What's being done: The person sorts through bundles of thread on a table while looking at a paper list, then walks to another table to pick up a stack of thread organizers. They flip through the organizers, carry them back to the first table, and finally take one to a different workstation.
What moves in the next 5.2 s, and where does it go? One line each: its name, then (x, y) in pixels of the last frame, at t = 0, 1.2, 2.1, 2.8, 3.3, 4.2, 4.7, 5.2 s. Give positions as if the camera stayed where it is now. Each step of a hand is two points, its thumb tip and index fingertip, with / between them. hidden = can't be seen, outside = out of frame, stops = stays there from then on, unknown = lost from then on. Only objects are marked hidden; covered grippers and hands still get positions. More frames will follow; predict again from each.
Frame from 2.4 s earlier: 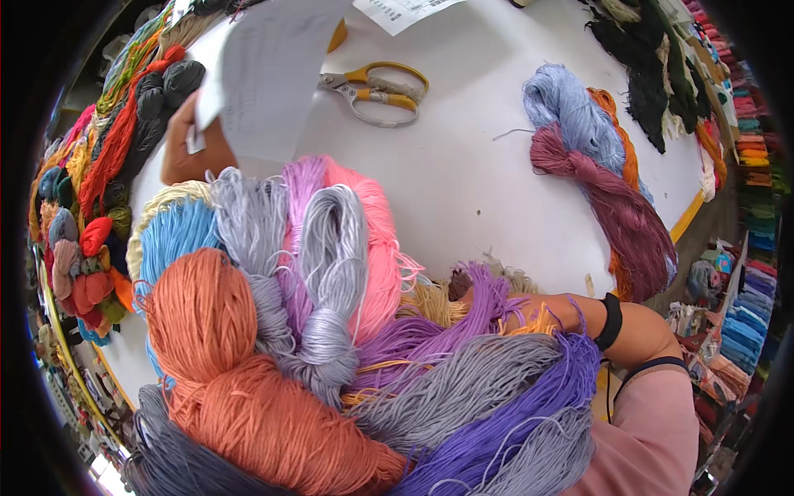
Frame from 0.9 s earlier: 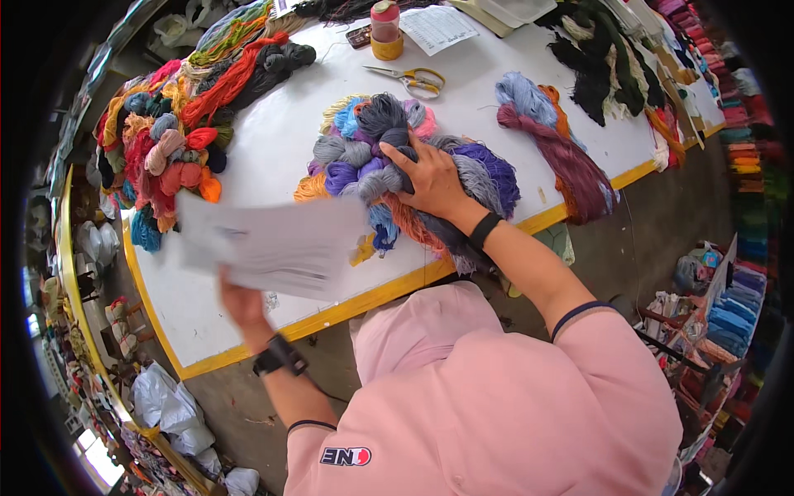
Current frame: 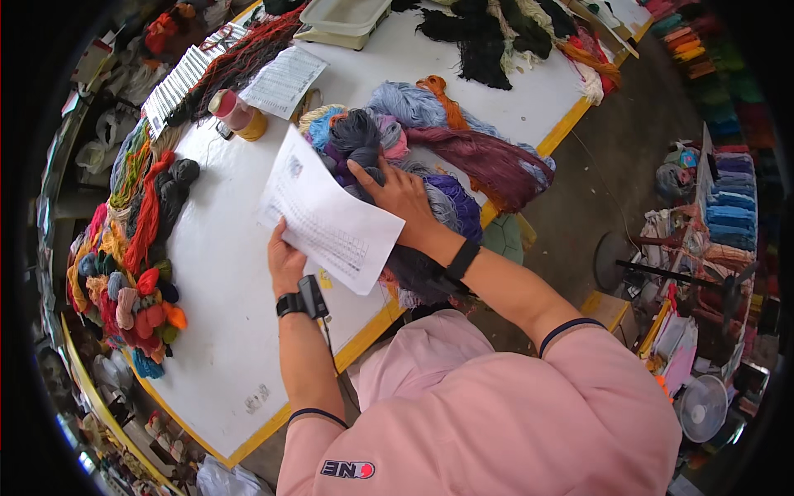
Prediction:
printed paper list: (329, 213) (260, 312) (250, 319) (243, 316) (255, 315) (233, 308) (237, 314) (236, 306)
multicolored bunch of thread skeins: (391, 186) (356, 204) stops
maroon thread skein: (486, 161) (556, 165) (466, 242) (403, 220) stops
rust orange thread skein: (449, 109) (449, 109) (449, 109) (415, 95) (435, 93) (484, 208) (358, 230) (358, 230)
left hand: (282, 220)/(290, 211) (219, 345)/(221, 332) (206, 369)/(212, 349) (209, 352)/(216, 338) (221, 345)/(221, 333) (198, 349)/(199, 332) (202, 347)/(201, 331) (200, 341)/(202, 326)
right hand: (359, 217)/(354, 163) (572, 150)/(563, 133) (482, 233)/(459, 212) (423, 114)/(429, 110) (450, 96)/(453, 89) (575, 263)/(464, 150) (347, 190)/(345, 152) (344, 209)/(333, 182)

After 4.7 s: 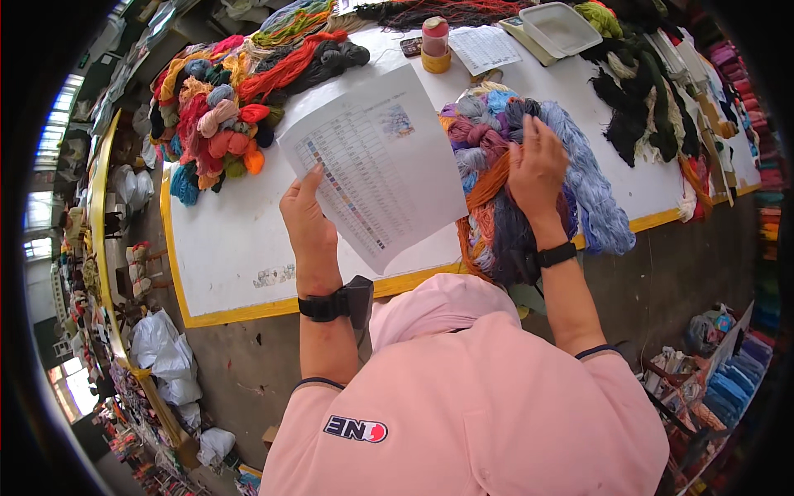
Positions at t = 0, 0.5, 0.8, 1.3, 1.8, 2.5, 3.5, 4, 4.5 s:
printed paper list: (375, 167) (386, 157) (399, 151) (404, 165) (397, 165) (386, 190) (394, 188) (382, 183) (354, 181)
large pale blue thread skein: (586, 180) (586, 180) (586, 180) (599, 181) (617, 184) (622, 197) (531, 173) (517, 187) (517, 187)
periwinkle blue thread skein: hidden hidden hidden hidden (583, 150) (583, 150) (583, 150) (581, 169) (609, 229)
left hand: (319, 168)/(323, 159) (328, 160)/(333, 154) (322, 155)/(327, 145) (327, 164)/(339, 161) (326, 158)/(331, 155) (318, 176)/(326, 168) (311, 189)/(327, 179) (310, 191)/(316, 183) (283, 192)/(289, 183)
right hand: (517, 149)/(534, 124) (498, 162)/(505, 138) (500, 160)/(511, 137) (560, 126)/(572, 122) (659, 185)/(657, 179) (701, 172)/(697, 152) (480, 150)/(493, 122) (573, 150)/(595, 148) (616, 209)/(608, 213)

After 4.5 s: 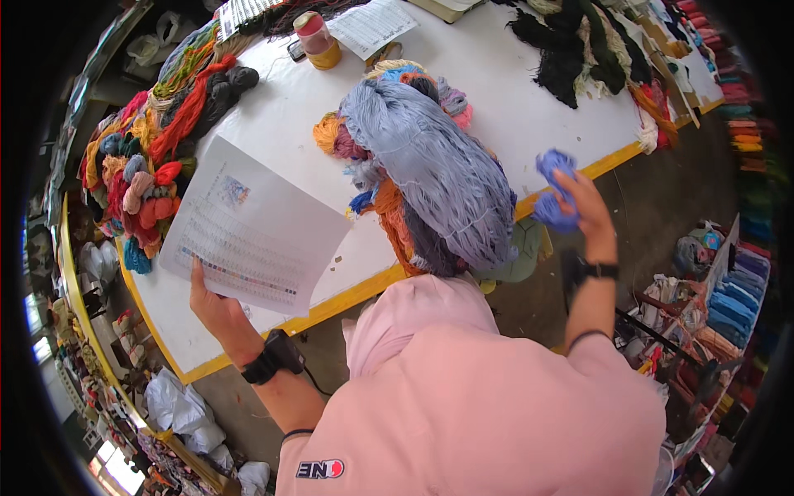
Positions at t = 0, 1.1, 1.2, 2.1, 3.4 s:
printed paper list: (252, 229) (231, 307) (248, 317) (299, 226) (261, 240)
periwinkle blue thread skein: (557, 192) (400, 210) (400, 210) (400, 210) hidden
left hand: (195, 262)/(201, 247) (203, 307)/(210, 294) (216, 308)/(222, 296) (327, 273)/(309, 245) (341, 460)/(345, 458)
right hand: (560, 171)/(553, 175) (299, 268)/(298, 243) (303, 286)/(299, 273) (378, 283)/(377, 269) (288, 319)/(271, 318)

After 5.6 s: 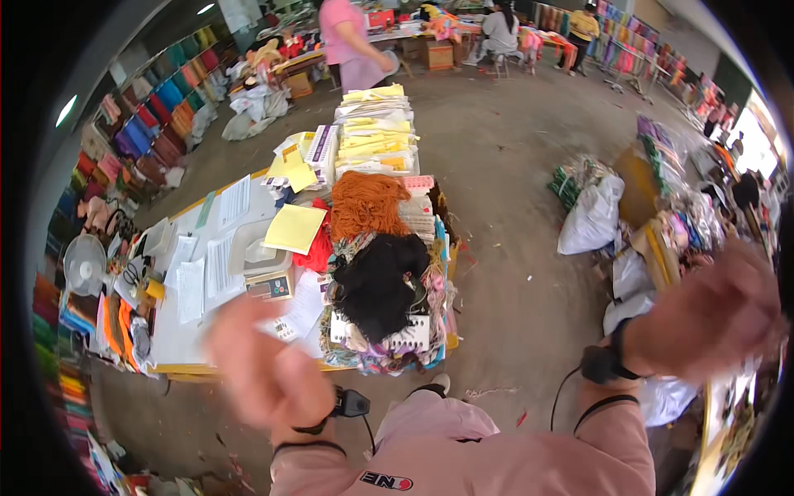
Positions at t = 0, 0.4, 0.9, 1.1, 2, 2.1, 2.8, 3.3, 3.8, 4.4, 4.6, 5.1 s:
stack of white and purple thread organizers: (321, 149) (321, 149) (321, 149) (321, 149) (321, 149) (321, 149) (321, 149) (310, 139) (311, 133) (311, 65) (374, 48) (508, 70)
left hand: (287, 369)/(251, 325) (449, 286)/(445, 273) (514, 167)/(506, 157) (492, 128)/(483, 120) (403, 71)/(392, 69) (386, 74)/(375, 75) (384, 77)/(384, 83) (338, 94)/(334, 99) (331, 156)/(327, 167) (327, 108)/(323, 120) (381, 42)/(372, 59) (502, 73)/(506, 82)
right hand: (686, 250)/(682, 227) (572, 314)/(571, 306) (542, 213)/(540, 211) (532, 184)/(530, 184) (400, 95)/(395, 95) (356, 95)/(348, 98) (327, 157)/(299, 163) (313, 141)/(296, 160) (320, 136)/(300, 152) (314, 65)/(305, 87) (365, 54)/(365, 65) (482, 78)/(498, 79)

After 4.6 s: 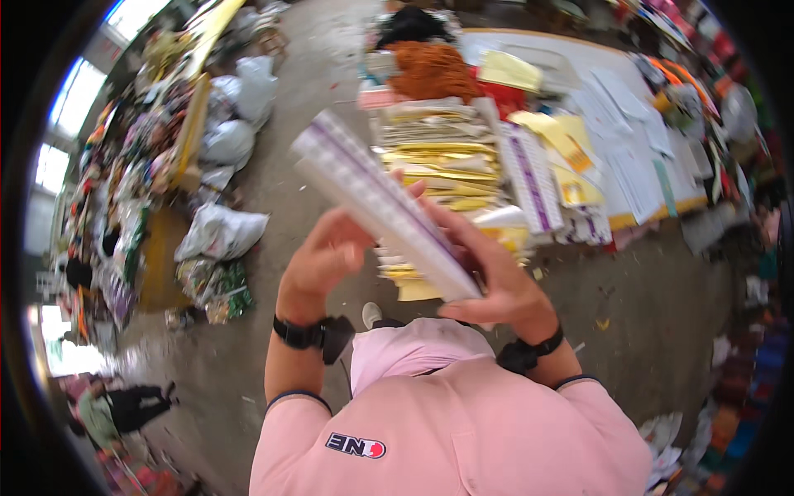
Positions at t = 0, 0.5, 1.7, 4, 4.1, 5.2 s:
stack of white and purple thread organizers: (387, 208) (180, 255) (272, 15) outside outside outside
left hand: (358, 251)/(400, 178) (183, 263)/(190, 249) (260, 20)/(267, 23) outside stops
right hand: (444, 314)/(432, 207) (217, 290)/(195, 242) (271, 18)/(275, 20) outside outside outside

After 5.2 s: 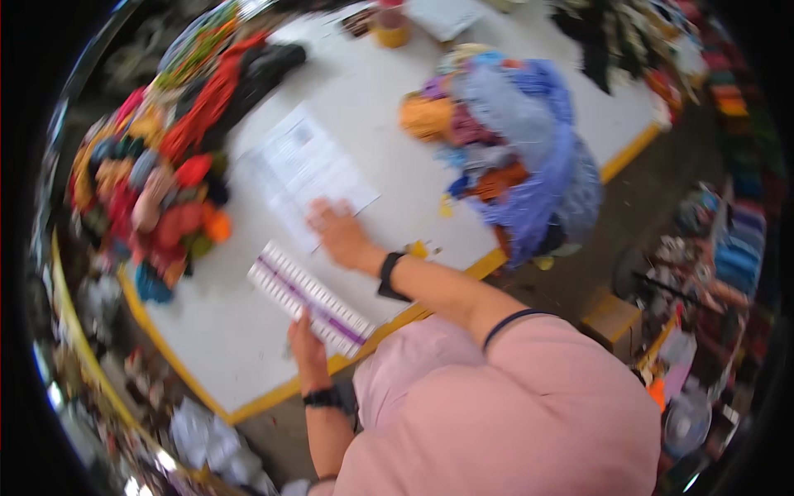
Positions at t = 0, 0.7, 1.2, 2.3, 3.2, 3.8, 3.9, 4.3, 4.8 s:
stack of white and purple thread organizers: (310, 299) (326, 299) (322, 315) (315, 321) (326, 319) (321, 327) (324, 325) (330, 318) (337, 314)
left hand: (301, 316)/(303, 308) (314, 317)/(323, 310) (305, 336)/(317, 328) (312, 347)/(312, 337) (293, 326)/(296, 326) (313, 348)/(321, 353) (312, 343)/(321, 347) (320, 339)/(326, 345) (312, 331)/(317, 332)
right hand: (317, 243)/(307, 222) (333, 299)/(329, 293) (330, 314)/(326, 304) (324, 332)/(318, 317) (340, 321)/(336, 311) (337, 324)/(332, 315) (339, 322)/(333, 313) (348, 321)/(343, 311) (356, 313)/(352, 303)

